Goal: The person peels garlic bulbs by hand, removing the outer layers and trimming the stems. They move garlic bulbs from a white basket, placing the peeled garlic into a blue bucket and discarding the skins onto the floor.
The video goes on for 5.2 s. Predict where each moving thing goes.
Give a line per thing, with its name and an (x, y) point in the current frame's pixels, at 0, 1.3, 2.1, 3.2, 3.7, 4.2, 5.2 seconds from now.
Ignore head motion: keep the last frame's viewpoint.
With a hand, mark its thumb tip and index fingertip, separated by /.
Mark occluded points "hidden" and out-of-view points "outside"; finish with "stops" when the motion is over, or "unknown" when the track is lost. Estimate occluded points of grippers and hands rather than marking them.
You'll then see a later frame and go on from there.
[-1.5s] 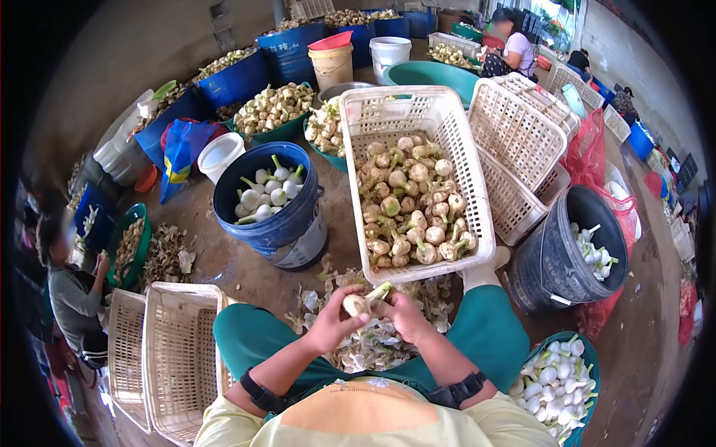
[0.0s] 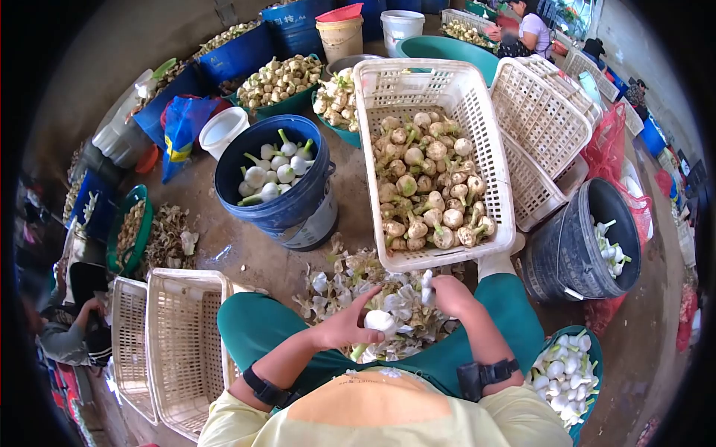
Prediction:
large garlic bulb with green stem: hidden (383, 288) (388, 290) (375, 293) (352, 283) (335, 198) hidden
left hand: (383, 336)/(379, 288) (394, 307)/(390, 264) (382, 294)/(378, 271) (367, 294)/(368, 272) (333, 259)/(348, 262) (315, 176)/(330, 178) (385, 269)/(384, 234)
right hand: (426, 290)/(423, 281) (395, 282)/(398, 269) (397, 294)/(395, 280) (398, 295)/(402, 285) (381, 302)/(379, 294) (375, 248)/(377, 228) (408, 237)/(407, 230)

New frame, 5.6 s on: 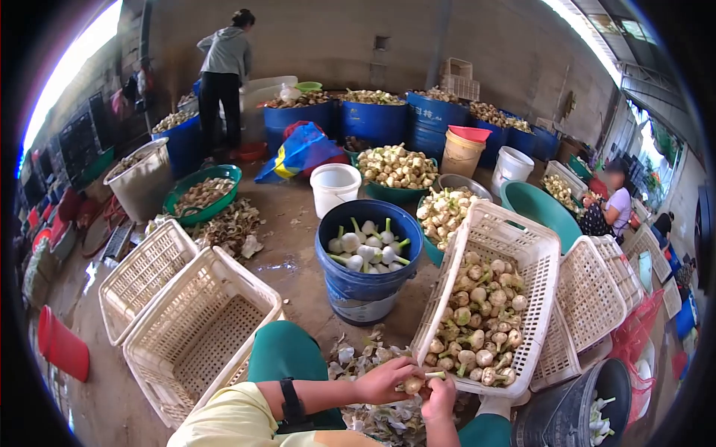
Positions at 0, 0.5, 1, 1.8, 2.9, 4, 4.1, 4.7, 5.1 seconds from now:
small garlic bulb with green stem: hidden hidden hidden hidden (471, 349) (410, 377) (408, 378) (416, 385) (418, 385)
left hand: (412, 396)/(424, 376) (409, 370)/(413, 381) (424, 395)/(426, 382) (399, 360)/(406, 355) (413, 375)/(412, 364) (412, 380)/(417, 368) (412, 382)/(415, 372) (425, 391)/(420, 375) (417, 402)/(423, 375)
right hand: (430, 381)/(431, 371) (417, 394)/(417, 386) (433, 392)/(433, 383) (415, 390)/(416, 381) (465, 358)/(468, 350) (429, 379)/(424, 370) (424, 379)/(419, 373) (441, 381)/(440, 376) (438, 390)/(441, 377)

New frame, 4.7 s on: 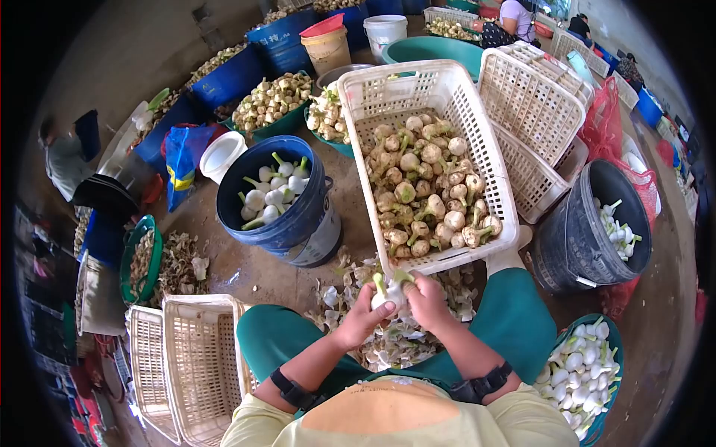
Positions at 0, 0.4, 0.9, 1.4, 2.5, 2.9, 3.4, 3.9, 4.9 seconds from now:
small garlic bulb with green stem: hidden hidden hidden hidden (379, 284) (357, 289) (351, 293) (365, 293) (370, 289)
left hand: (394, 305)/(385, 286) (396, 320)/(386, 286) (382, 303)/(388, 282) (388, 321)/(378, 268) (385, 293)/(379, 267) (365, 296)/(360, 277) (360, 299)/(357, 280) (349, 279)/(363, 274) (382, 309)/(369, 273)
right hand: (407, 282)/(405, 276) (410, 293)/(405, 278) (404, 297)/(408, 295) (402, 301)/(396, 293) (395, 271)/(389, 263) (383, 292)/(378, 283) (373, 292)/(369, 284) (374, 293)/(373, 284) (404, 302)/(393, 282)

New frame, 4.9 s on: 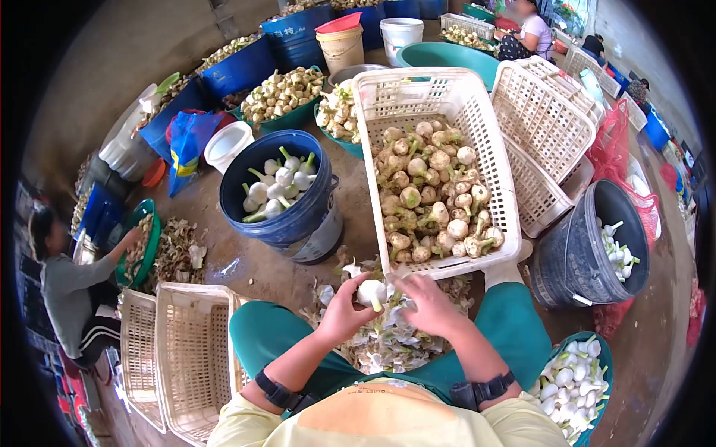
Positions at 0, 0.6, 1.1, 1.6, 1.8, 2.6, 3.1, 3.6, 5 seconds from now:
small garlic bulb with green stem: (371, 293) (595, 188) hidden hidden hidden hidden hidden hidden hidden
large garlic bulb with long green stem: hidden hidden (445, 225) (369, 294) (368, 296) (375, 303) (379, 307) (377, 304) (342, 276)
left hand: (382, 313)/(371, 276) (377, 337)/(367, 325) (383, 315)/(377, 305) (355, 285)/(378, 289) (357, 298)/(373, 287) (364, 298)/(378, 288) (381, 318)/(379, 288) (380, 320)/(371, 282) (325, 265)/(346, 261)
right hand: (404, 308)/(395, 287) (576, 212)/(574, 215) (441, 234)/(449, 211) (387, 301)/(389, 294) (409, 282)/(408, 278) (394, 298)/(391, 290) (407, 288)/(405, 278) (395, 300)/(396, 291) (395, 346)/(388, 341)

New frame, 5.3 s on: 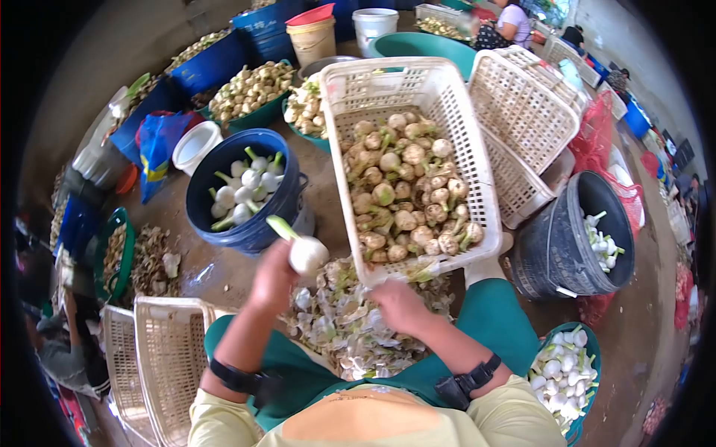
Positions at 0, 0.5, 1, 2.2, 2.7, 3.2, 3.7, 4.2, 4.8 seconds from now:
garlic bulb with green stem: (449, 242) (450, 241) (375, 304) (353, 316) (360, 328) (351, 321) (350, 314) (358, 314) (344, 316)
left hand: (281, 236)/(299, 234) (331, 274)/(332, 260) (387, 322)/(378, 288) (356, 322)/(353, 301) (369, 342)/(361, 316) (363, 335)/(348, 300) (360, 331)/(350, 294) (350, 336)/(355, 298) (327, 317)/(336, 300)
right hand: (384, 300)/(373, 293) (439, 245)/(446, 236) (381, 293)/(379, 285) (369, 321)/(367, 308) (390, 307)/(388, 300) (371, 315)/(366, 303) (369, 313)/(369, 302) (378, 304)/(372, 297) (373, 335)/(371, 309)

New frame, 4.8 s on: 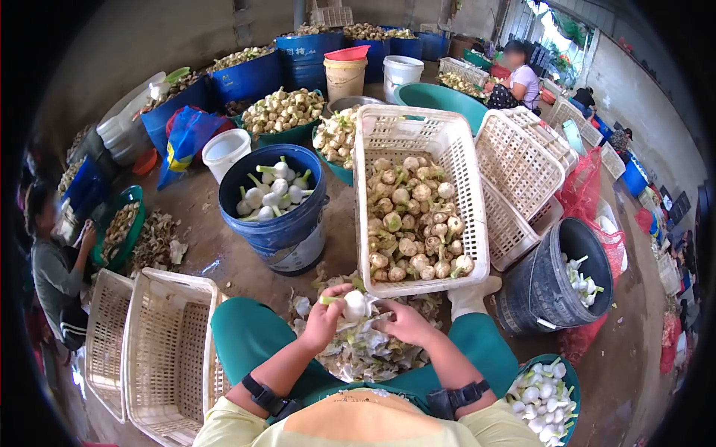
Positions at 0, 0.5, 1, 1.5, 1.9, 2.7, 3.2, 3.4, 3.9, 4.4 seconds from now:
garlic bulb with green stem: (354, 304) (307, 212) hidden hidden hidden hidden hidden hidden hidden hidden
garlic bulb with long green stem: (463, 265) (463, 265) (408, 270) (372, 310) (348, 296) (358, 312) (321, 297) (340, 304) (569, 232) hidden
left hand: (341, 301)/(350, 289) (294, 197)/(306, 200) (405, 284)/(404, 255) (378, 317)/(375, 291) (334, 295)/(343, 293) (350, 308)/(355, 303) (306, 275)/(324, 281) (327, 271)/(345, 287) (391, 302)/(381, 264) (392, 299)/(379, 263)
right hand: (375, 325)/(375, 305) (419, 286)/(414, 279) (426, 256)/(427, 259) (389, 293)/(381, 290) (358, 312)/(358, 303) (395, 291)/(386, 286) (368, 330)/(369, 324) (360, 320)/(362, 320) (510, 233)/(506, 224) (410, 266)/(414, 255)

